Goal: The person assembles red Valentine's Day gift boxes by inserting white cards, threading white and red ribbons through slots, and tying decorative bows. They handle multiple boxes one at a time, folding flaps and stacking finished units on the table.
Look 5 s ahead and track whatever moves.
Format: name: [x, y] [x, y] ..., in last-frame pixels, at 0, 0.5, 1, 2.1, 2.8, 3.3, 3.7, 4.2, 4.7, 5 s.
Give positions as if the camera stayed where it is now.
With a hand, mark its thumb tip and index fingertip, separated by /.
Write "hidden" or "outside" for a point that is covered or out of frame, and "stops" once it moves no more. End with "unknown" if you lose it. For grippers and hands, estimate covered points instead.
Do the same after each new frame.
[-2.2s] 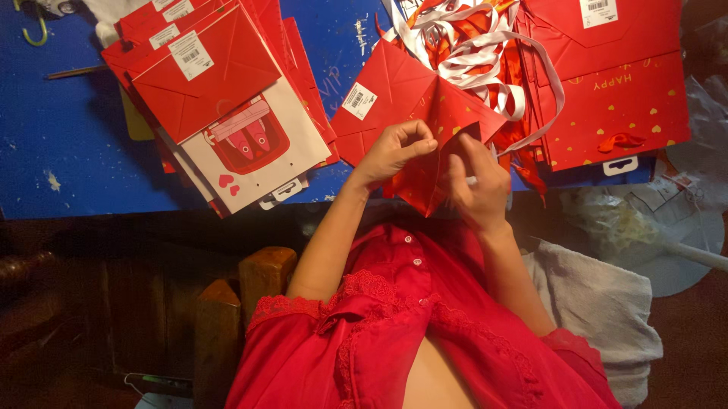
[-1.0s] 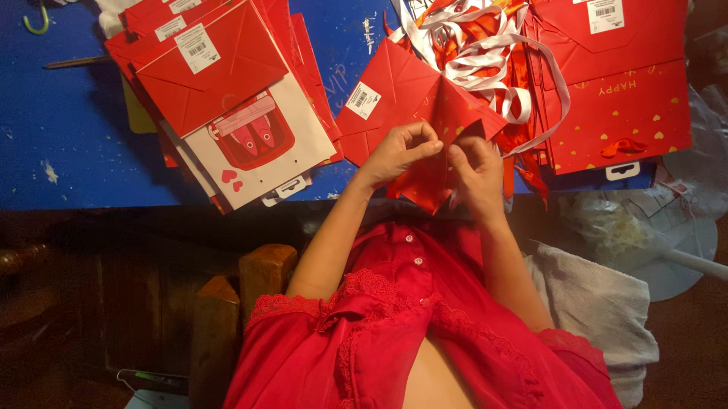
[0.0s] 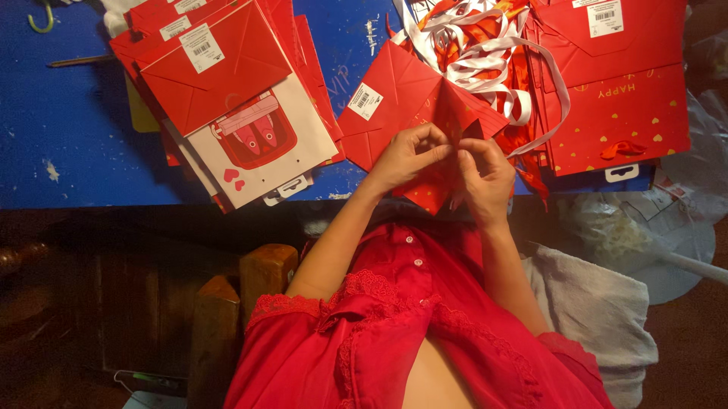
red gift bag with gold hearts: [416, 119] [417, 119] [416, 119] [413, 102] stops
red satin ribbon: hidden hidden hidden [378, 151] [385, 145] [386, 145] [392, 145] [403, 138] [403, 138] [444, 149]
right hand: [461, 152]/[463, 144] [465, 154]/[464, 149] [467, 147]/[471, 140] [448, 169]/[451, 154] [446, 156]/[451, 151] [444, 157]/[450, 150] [455, 156]/[461, 143] [463, 149]/[466, 145] [449, 151]/[453, 147] [465, 144]/[473, 134]

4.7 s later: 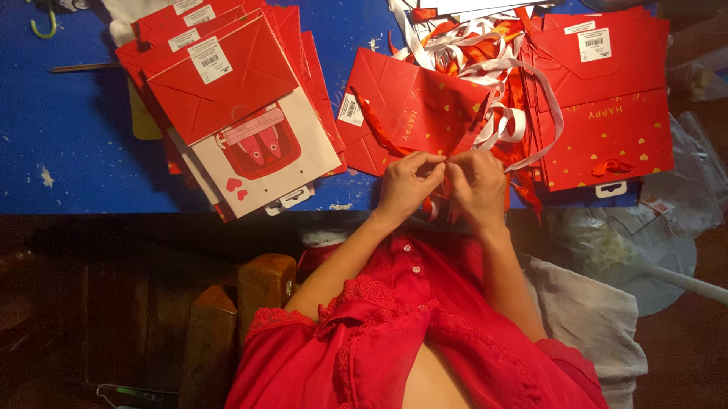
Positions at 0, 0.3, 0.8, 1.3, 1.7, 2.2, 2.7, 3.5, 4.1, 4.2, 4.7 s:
red satin ribbon: [407, 152] [447, 164] [446, 170] [449, 170] [450, 166] [446, 163] [447, 162] [449, 161] [456, 163] stops
left hand: [442, 166]/[442, 157] [441, 166]/[442, 156] [444, 164]/[446, 155] [455, 176]/[443, 158] [454, 173]/[443, 161] [449, 171]/[440, 160] [445, 170]/[439, 160] stops
right hand: [451, 166]/[455, 163] [467, 160]/[475, 150] [460, 167]/[466, 162] [468, 162]/[471, 149] [471, 161]/[469, 160] [453, 168]/[456, 158] [454, 168]/[461, 160] [452, 165]/[458, 156] [456, 166]/[463, 148] [456, 169]/[461, 155] [458, 165]/[457, 155]

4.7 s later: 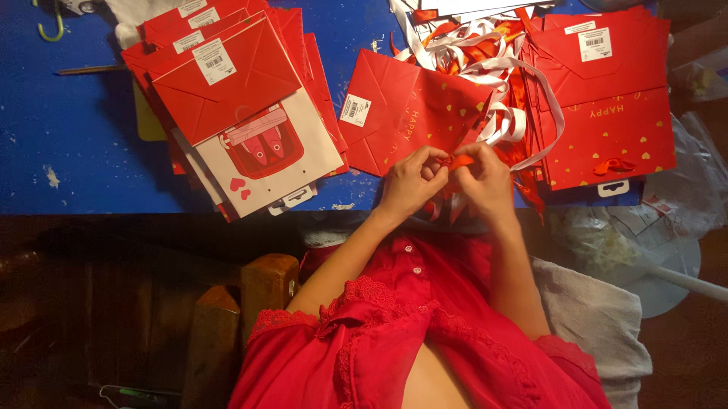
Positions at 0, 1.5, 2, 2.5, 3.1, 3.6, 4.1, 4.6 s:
red gift bag with gold hearts: [415, 119] [416, 122] [416, 121] [414, 119] [415, 120] [414, 120] [408, 124] [451, 143]
red satin ribbon: [458, 161] [454, 167] [452, 165] [451, 165] [452, 166] [445, 164] [434, 182] hidden
red satin ribbon: hidden hidden hidden hidden hidden hidden [537, 77] [508, 169]
left hand: [445, 169]/[442, 156] [446, 162]/[443, 158] [445, 161]/[440, 158] [442, 163]/[438, 160] [443, 164]/[440, 162] [454, 172]/[437, 150] [420, 164]/[414, 149] [381, 169]/[373, 157]
right hand: [460, 164]/[459, 154] [455, 170]/[457, 163] [455, 168]/[457, 162] [456, 166]/[456, 159] [457, 168]/[457, 159] [463, 173]/[461, 162] [546, 119]/[570, 84] [505, 150]/[505, 131]

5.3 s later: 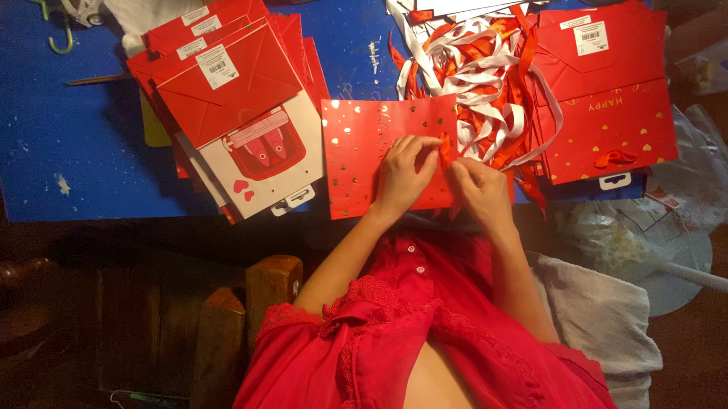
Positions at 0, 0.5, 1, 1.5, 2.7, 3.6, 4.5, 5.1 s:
red gift bag with gold hearts: [390, 156] [398, 145] [399, 146] [403, 147] [402, 148] [400, 149] [408, 144] [412, 145]
red satin ribbon: [445, 150] [447, 145] [455, 142] [449, 151] [445, 147] [437, 135] [442, 131] [425, 128]
left hand: [436, 151]/[439, 142] [450, 147]/[445, 139] [450, 145]/[445, 145] [444, 158]/[440, 157] [439, 143]/[433, 139] [447, 145]/[439, 132] [457, 143]/[450, 137] [446, 136]/[449, 138]
right hand: [458, 167]/[456, 168] [448, 173]/[450, 168] [461, 142]/[466, 138] [462, 140]/[466, 138] [457, 145]/[460, 136] [461, 147]/[460, 139] [475, 149]/[467, 132] [467, 142]/[466, 138]

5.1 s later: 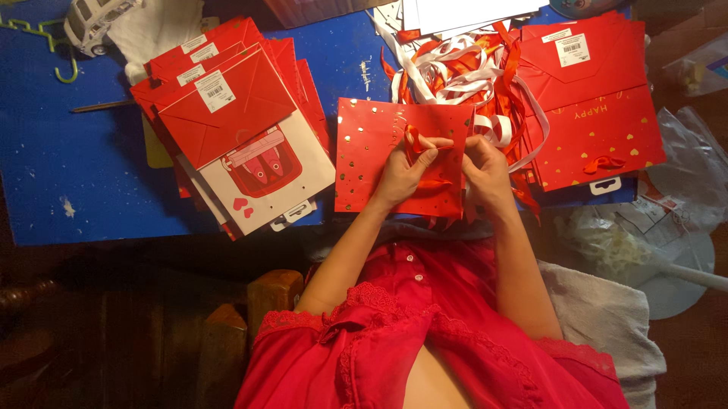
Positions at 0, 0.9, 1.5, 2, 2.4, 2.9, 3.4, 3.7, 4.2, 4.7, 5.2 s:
red gift bag with gold hearts: [403, 158] [400, 158] [402, 158] [404, 137] stops
red satin ribbon: [414, 142] [426, 134] [401, 137] [407, 109] [405, 115] [406, 117] [408, 125] [413, 124] stops
left hand: [435, 149]/[438, 151] [447, 155]/[441, 142] [429, 137]/[427, 126] [450, 174]/[447, 150] [439, 160]/[433, 153] [451, 163]/[433, 150] [438, 160]/[429, 165] [437, 160]/[430, 160] stops
right hand: [456, 153]/[455, 150] [459, 151]/[456, 147] [465, 141]/[457, 143] [469, 133]/[462, 128] [453, 164]/[446, 153] [450, 165]/[448, 158] [466, 150]/[466, 149] [451, 161]/[453, 142] [461, 150]/[463, 150] [448, 160]/[452, 154] [446, 163]/[450, 153]

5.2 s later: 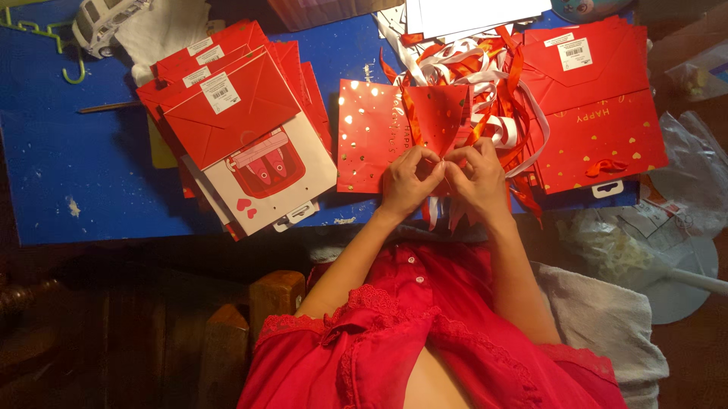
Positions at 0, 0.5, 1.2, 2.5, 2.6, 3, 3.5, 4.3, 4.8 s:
red gift bag with gold hearts: [404, 137] [403, 139] [403, 138] [403, 138] [403, 138] [403, 138] [401, 139] [396, 144] [448, 140]
red satin ribbon: [416, 130] [417, 133] [423, 142] [460, 168] [461, 168] [460, 170] [484, 170] hidden hidden
left hand: [443, 164]/[433, 160] [442, 164]/[434, 161] [444, 164]/[434, 163] [443, 165]/[444, 158] [444, 166]/[443, 159] [441, 169]/[438, 164] [443, 165]/[433, 156] [431, 165]/[417, 123] [399, 143]/[401, 131]
right hand: [448, 165]/[453, 155] [448, 167]/[453, 154] [451, 165]/[453, 159] [458, 169]/[459, 160] [460, 170]/[459, 160] [457, 171]/[454, 158] [484, 163]/[481, 157] [446, 164]/[447, 144] [427, 179]/[422, 169]

